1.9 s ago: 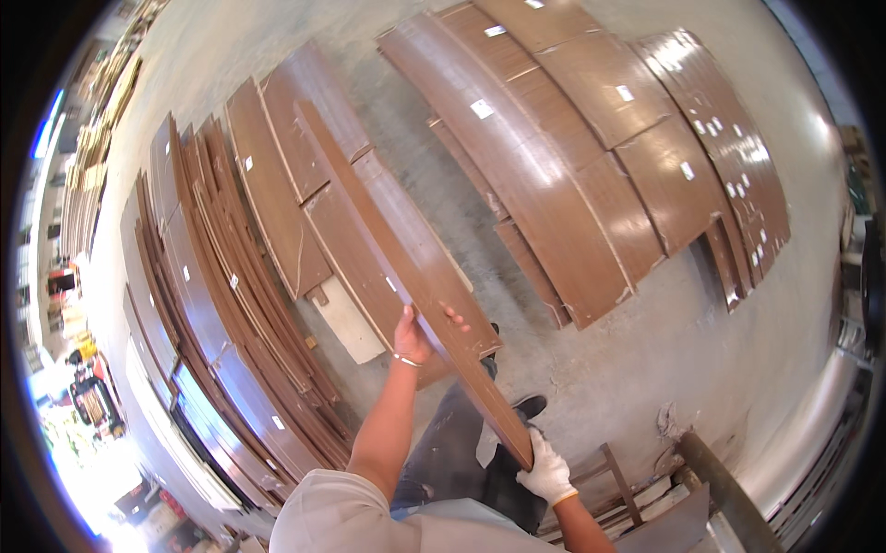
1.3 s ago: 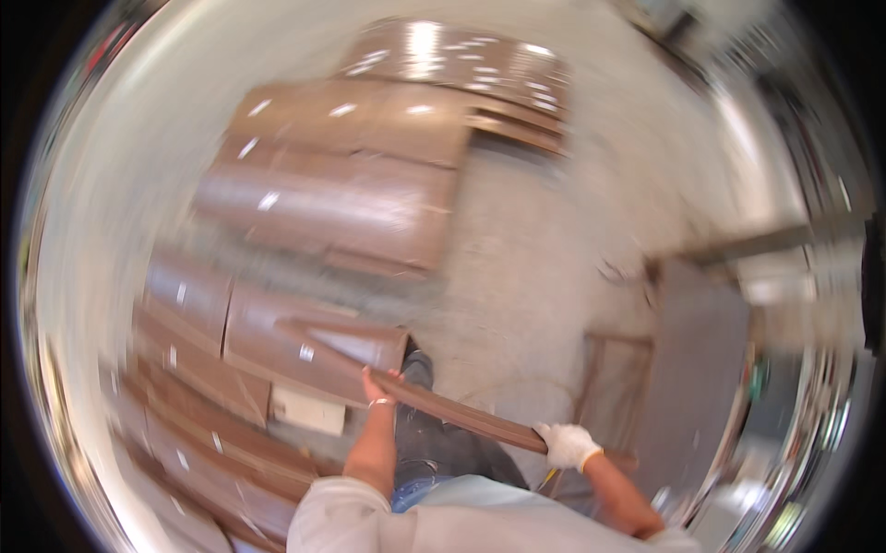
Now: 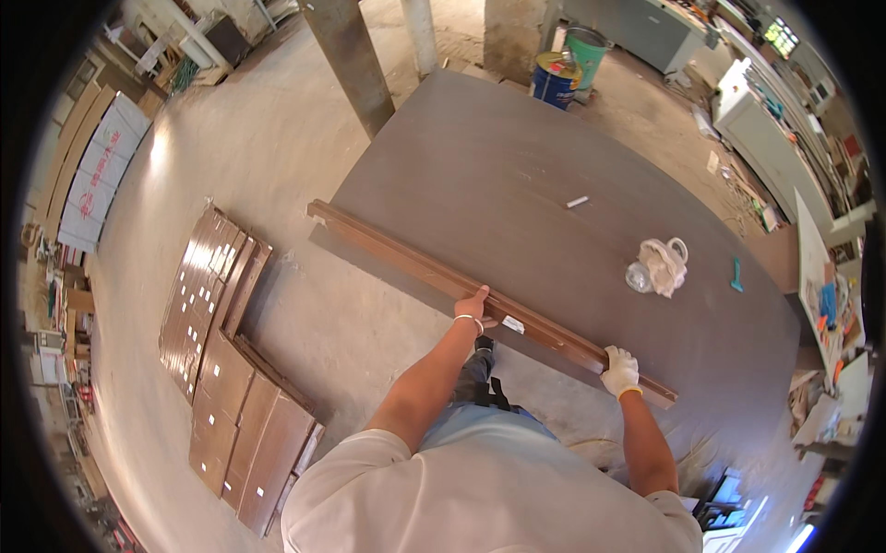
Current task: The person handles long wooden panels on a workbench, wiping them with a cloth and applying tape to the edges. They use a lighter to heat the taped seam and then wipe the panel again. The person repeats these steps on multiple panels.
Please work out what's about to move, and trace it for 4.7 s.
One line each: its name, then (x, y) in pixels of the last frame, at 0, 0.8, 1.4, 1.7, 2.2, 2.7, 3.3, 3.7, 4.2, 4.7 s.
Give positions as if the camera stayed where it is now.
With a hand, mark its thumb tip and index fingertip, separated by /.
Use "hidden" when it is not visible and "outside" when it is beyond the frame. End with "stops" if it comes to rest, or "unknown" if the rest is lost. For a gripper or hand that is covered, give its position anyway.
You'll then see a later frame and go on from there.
long brown wooden strip with label: (487, 299) (468, 276) (468, 276) (468, 276) (468, 276) (468, 276) (468, 276) (466, 275) (470, 277) (487, 295)
left hand: (487, 285)/(482, 298) (450, 310)/(457, 299) (429, 294)/(425, 281) (349, 255)/(339, 237) (344, 250)/(344, 247) (328, 239)/(327, 238) (304, 281)/(299, 279) (340, 214)/(328, 199) (398, 256)/(402, 231) (422, 271)/(426, 245)
right hand: (604, 373)/(608, 348) (583, 374)/(585, 360) (572, 367)/(575, 351) (544, 361)/(550, 333) (452, 331)/(474, 299) (453, 338)/(475, 301) (453, 336)/(474, 301) (441, 339)/(457, 314) (487, 397)/(504, 396) (535, 379)/(544, 372)

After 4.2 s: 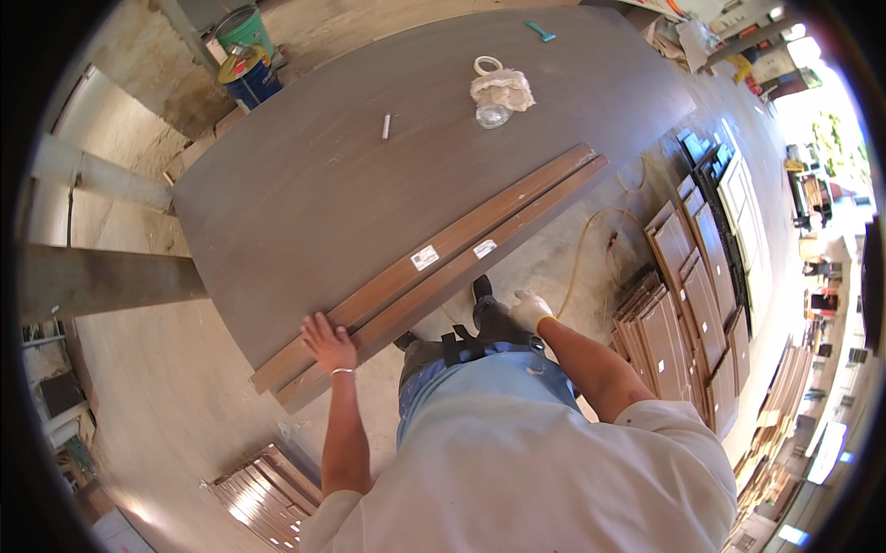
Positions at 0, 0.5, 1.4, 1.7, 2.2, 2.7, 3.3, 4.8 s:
long brown wooden strip with label: (451, 272) (444, 274) (412, 294) stops
left hand: (338, 329)/(316, 313) (364, 313)/(341, 296) (391, 303)/(383, 266) (458, 246)/(460, 221) (544, 168)/(539, 159) (556, 170)/(550, 163) (552, 161)/(548, 159) (545, 177)/(552, 173)
right hand: (512, 309)/(517, 293) (518, 258)/(514, 248) (516, 352)/(516, 347) (512, 369)/(511, 362) (531, 272)/(527, 258) (512, 208)/(509, 190) (492, 192)/(491, 176) (480, 201)/(476, 200)

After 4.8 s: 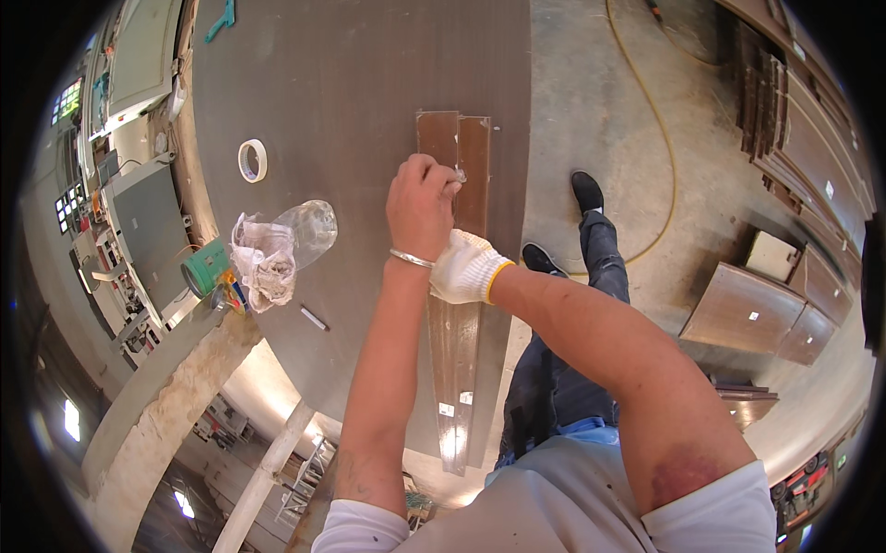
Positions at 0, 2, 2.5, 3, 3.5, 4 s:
yellow air blow gun with hose: (655, 10) (655, 10) (655, 10) (628, 47) (588, 101) (535, 173)
left hand: (450, 182)/(450, 166) (445, 273)/(422, 249) (449, 341)/(416, 337) (439, 343)/(409, 336) (394, 379)/(382, 367) (545, 345)/(527, 330)
right hand: (435, 283)/(434, 273) (423, 269)/(395, 254) (433, 262)/(408, 246) (613, 323)/(616, 311) (564, 276)/(561, 269) (606, 346)/(603, 345)

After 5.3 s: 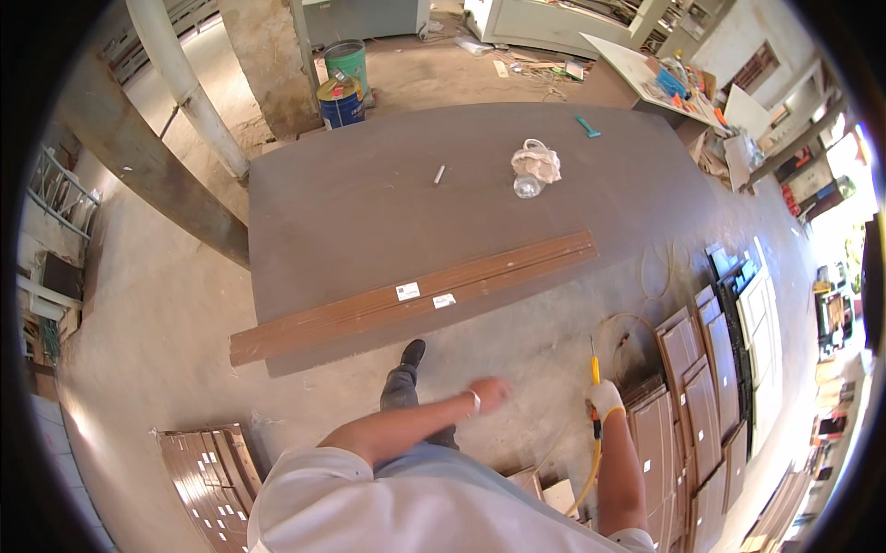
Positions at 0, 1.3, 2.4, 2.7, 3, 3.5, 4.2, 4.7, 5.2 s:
yellow air blow gun with hose: (595, 373) (458, 330) (441, 344) (518, 323) (467, 338) (361, 338) (562, 355) (518, 383) (494, 364)
small silver-white blade: (439, 174) (386, 208) (322, 346) (350, 348) (359, 345) (360, 354) (441, 275) (462, 285) (451, 306)
left hand: (502, 403)/(503, 402) (388, 230)/(383, 231) (337, 349)/(329, 348) (361, 352)/(354, 352) (370, 351)/(364, 352) (369, 366)/(363, 364) (436, 294)/(432, 285) (451, 299)/(447, 293) (438, 319)/(435, 310)
right hand: (587, 392)/(586, 394) (456, 342)/(464, 344) (456, 352)/(462, 350) (516, 343)/(521, 349) (474, 353)/(484, 353) (375, 345)/(385, 341) (553, 368)/(554, 375) (515, 390)/(518, 395) (504, 372)/(507, 378)

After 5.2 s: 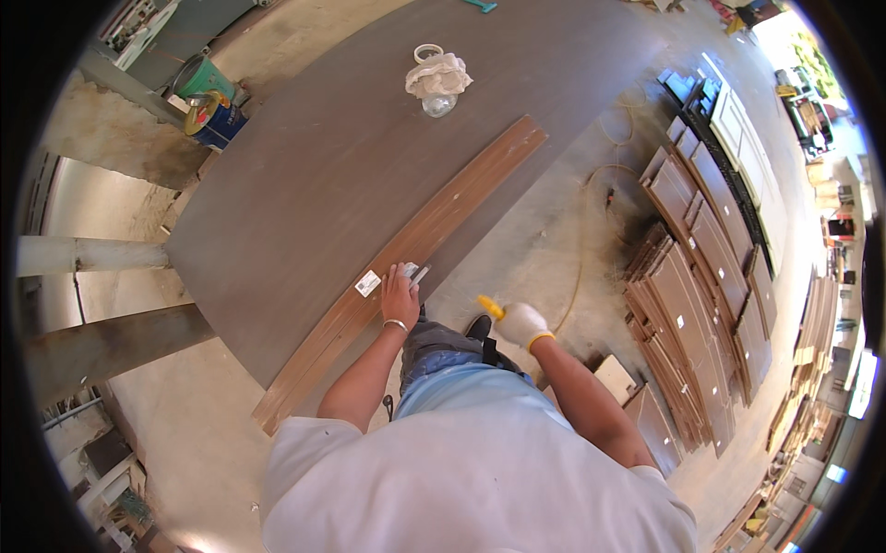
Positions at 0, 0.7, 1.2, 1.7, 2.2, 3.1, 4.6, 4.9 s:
long brown wooden strip with label: (381, 294) (378, 295) (391, 292) (391, 292) (382, 303) (394, 311) (384, 307) (384, 304)
yellow air blow gun with hose: (491, 308) (508, 315) (524, 337) (512, 359) (502, 345) (511, 341) (510, 319) (501, 326)
small silver-white blade: (419, 275) (415, 259) (386, 218) (439, 128) (433, 121) stops
left hand: (415, 286)/(408, 279) (405, 265)/(399, 262) (384, 224)/(379, 228) (433, 149)/(427, 134) (407, 305)/(390, 278) (394, 309)/(388, 301) (401, 298)/(397, 286) (399, 298)/(388, 279)
right hand: (505, 314)/(510, 314) (516, 331)/(517, 327) (534, 348)/(530, 343) (519, 366)/(516, 361) (510, 353)/(509, 350) (515, 354)/(519, 349) (523, 329)/(522, 320) (511, 337)/(511, 331)

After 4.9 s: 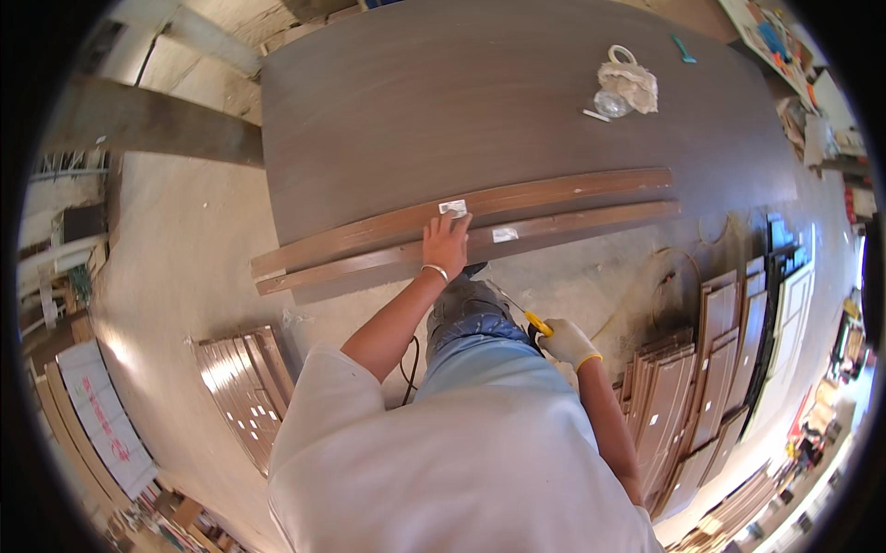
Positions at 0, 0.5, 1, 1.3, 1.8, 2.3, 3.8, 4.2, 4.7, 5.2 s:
long brown wooden strip with label: (468, 241) (556, 352) stops
yellow air blow gun with hose: (539, 325) (500, 330) (504, 337) (510, 389) (461, 460) (477, 518) (356, 438) (374, 467) (524, 471) (610, 387)
left hand: (467, 241)/(468, 217) (475, 242)/(481, 194) (485, 217)/(517, 194) (529, 292)/(541, 289) (513, 304)/(514, 296) (542, 314)/(543, 307) (541, 343)/(541, 336) (534, 327)/(535, 321) (488, 326)/(492, 317) (452, 273)/(456, 264)
right hand: (542, 339)/(544, 335) (514, 350)/(511, 346) (494, 360)/(493, 356) (496, 401)/(493, 398) (461, 454)/(455, 447) (476, 511)/(474, 504) (364, 431)/(364, 427) (381, 461)/(379, 454) (520, 460)/(523, 461) (582, 387)/(592, 390)

